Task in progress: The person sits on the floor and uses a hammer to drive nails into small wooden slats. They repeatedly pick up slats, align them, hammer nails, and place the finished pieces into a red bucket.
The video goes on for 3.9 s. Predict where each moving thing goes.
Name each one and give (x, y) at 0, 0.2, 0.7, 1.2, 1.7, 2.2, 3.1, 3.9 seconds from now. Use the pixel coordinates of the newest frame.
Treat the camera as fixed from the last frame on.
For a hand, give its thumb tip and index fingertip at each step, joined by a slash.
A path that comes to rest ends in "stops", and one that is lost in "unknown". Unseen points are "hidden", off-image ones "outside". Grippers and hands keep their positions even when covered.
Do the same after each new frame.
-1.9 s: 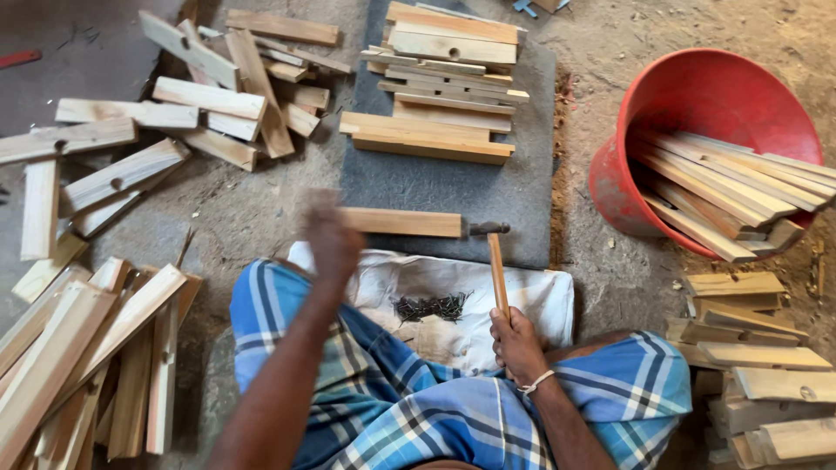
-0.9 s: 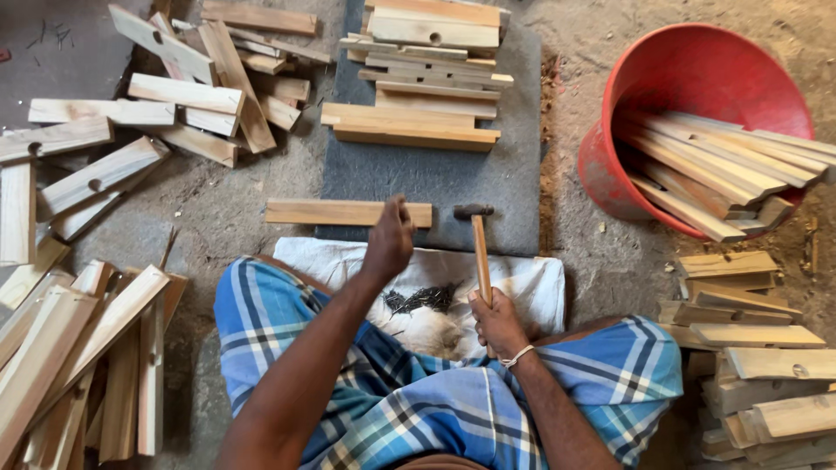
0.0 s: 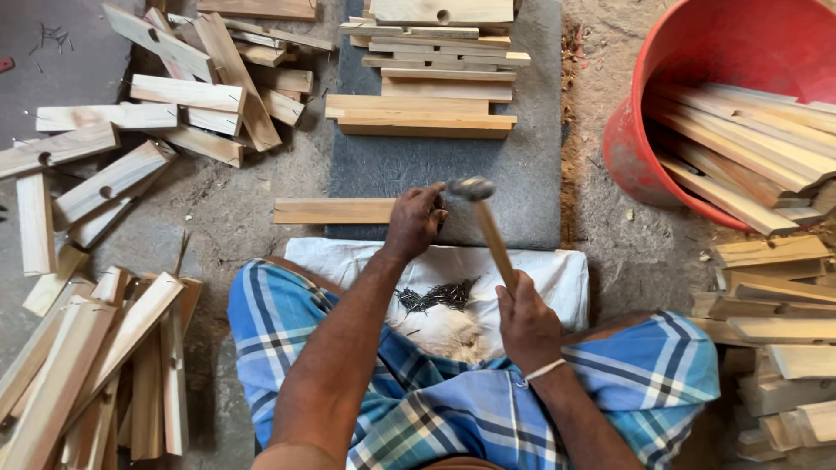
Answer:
hammer with wooden handle: (490, 232) (489, 231) (490, 227) (519, 226) (516, 241) (515, 239) (501, 231) (499, 236)
brownish wooden slat: (355, 210) (356, 209) (360, 208) (65, 397) (85, 370) stops
yellowish wooden slat: (426, 121) (426, 121) (426, 121) (426, 121) (426, 121) (394, 187) (359, 190) (353, 193)
left hand: (444, 212)/(442, 185) (446, 213)/(443, 181) (433, 225)/(441, 188) (169, 287)/(139, 266) (431, 174)/(426, 136) (402, 197)/(406, 173) (433, 262)/(448, 242) (441, 201)/(443, 178)
right hand: (498, 290)/(512, 279) (503, 287)/(518, 278) (502, 284)/(511, 280) (510, 275)/(514, 287) (503, 292)/(507, 300) (505, 290)/(508, 302) (495, 278)/(499, 291) (494, 283)/(495, 295)

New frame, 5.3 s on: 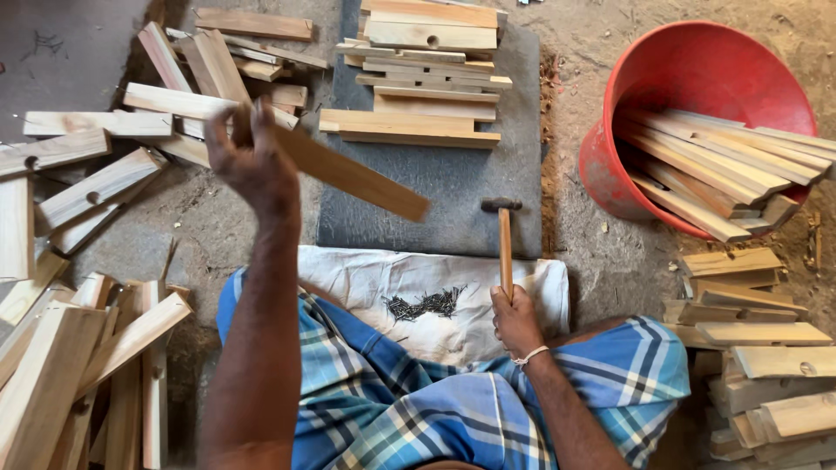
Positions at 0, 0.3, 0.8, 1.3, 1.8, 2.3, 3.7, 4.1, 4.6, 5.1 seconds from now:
hammer with wooden handle: (504, 243) (483, 249) (479, 249) (478, 249) (465, 241) (458, 244) (505, 248) (503, 246) (475, 247) (484, 246)
yellowish wooden slat: (337, 170) (373, 216) (334, 220) (334, 220) (331, 223) (333, 221) (160, 419) stops
pale two-tone wooden slat: (419, 137) (419, 137) (419, 137) (419, 137) (419, 137) (419, 137) (414, 169) (355, 216) stops
left hand: (271, 122)/(266, 126) (334, 215)/(321, 210) (430, 295)/(432, 295) (396, 222)/(403, 212) (416, 225)/(413, 203) (412, 236)/(409, 194) (414, 191)/(418, 167) (404, 263)/(407, 243) (439, 295)/(439, 288) (421, 215)/(424, 195)
right hand: (493, 288)/(497, 301) (479, 297)/(482, 308) (475, 297)/(479, 307) (474, 295)/(476, 307) (476, 296)/(490, 289) (478, 300)/(491, 289) (492, 297)/(493, 309) (493, 295)/(494, 307) (474, 292)/(477, 303) (482, 294)/(476, 298)

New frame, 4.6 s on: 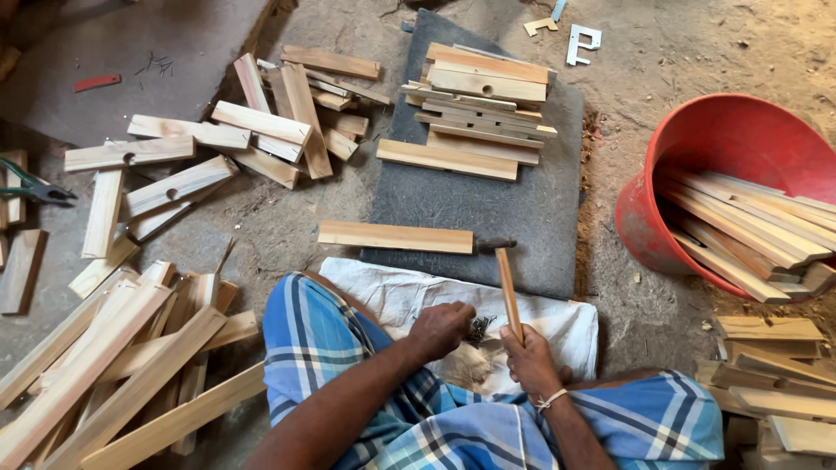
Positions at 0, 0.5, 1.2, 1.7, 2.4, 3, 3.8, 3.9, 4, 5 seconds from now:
hammer with wooden handle: (507, 283) (516, 284) (515, 271) (525, 267) (499, 286) (512, 281) (513, 284) (512, 282) (511, 277) (529, 275)
pale two-tone wooden slat: (396, 238) (396, 238) (394, 239) (394, 238) (385, 234) (385, 234) (381, 234) (381, 234) (380, 235) (369, 237)
left hand: (466, 327)/(466, 320) (458, 247)/(463, 229) (467, 253)/(465, 218) (471, 249)/(477, 222) (406, 264)/(403, 256) (457, 331)/(463, 327) (458, 242)/(461, 225) (459, 244)/(460, 225) (457, 246)/(457, 225) (409, 243)/(431, 230)
right hand: (502, 328)/(504, 339) (510, 331)/(503, 335) (524, 330)/(537, 319) (523, 326)/(527, 327) (499, 334)/(502, 347) (505, 329)/(508, 342) (504, 332)/(508, 347) (508, 331)/(509, 345) (511, 332)/(516, 337) (527, 330)/(532, 336)

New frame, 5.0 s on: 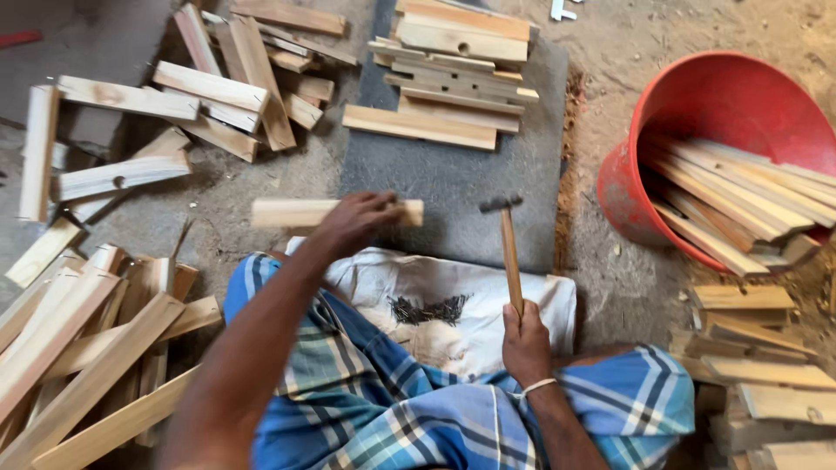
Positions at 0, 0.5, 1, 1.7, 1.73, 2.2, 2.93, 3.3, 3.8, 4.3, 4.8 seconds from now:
hammer with wooden handle: (508, 248) (505, 259) (509, 262) (475, 252) (475, 251) (485, 251) (486, 256) (467, 250) (472, 243) (507, 251) (475, 257)
pale two-tone wooden slat: (337, 213) (124, 314) stops
pale wooden slat: (419, 128) (419, 128) (429, 155) (357, 209) (357, 209) (357, 209) (353, 214) (352, 215) (356, 214) (351, 190) (357, 212)
left hand: (383, 217)/(406, 202) (255, 241)/(220, 194) (396, 180)/(394, 149) (443, 305)/(444, 301) (441, 304)/(442, 300) (426, 290)/(436, 280) (437, 223)/(439, 201) (437, 225)/(436, 202) (430, 230)/(434, 190) (297, 158)/(272, 152) (441, 309)/(443, 303)
right hand: (506, 304)/(511, 309) (494, 310)/(495, 325) (498, 312)/(499, 323) (474, 302)/(475, 310) (474, 301)/(476, 310) (476, 300)/(479, 308) (484, 302)/(483, 316) (481, 305)/(495, 301) (482, 300)/(493, 293) (495, 295)/(496, 311) (479, 307)/(480, 319)

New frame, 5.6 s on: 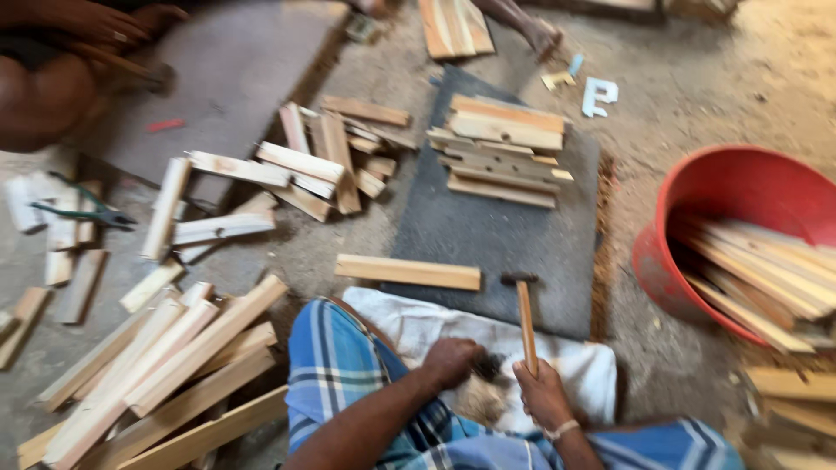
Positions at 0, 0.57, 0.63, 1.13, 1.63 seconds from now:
left hand: (471, 363)/(478, 359) (474, 339)/(482, 328) (468, 322)/(477, 313) (478, 283)/(479, 262) (475, 290)/(476, 262)
right hand: (516, 366)/(519, 375) (512, 333)/(510, 340) (516, 344)/(512, 350) (520, 363)/(520, 378) (528, 369)/(541, 362)

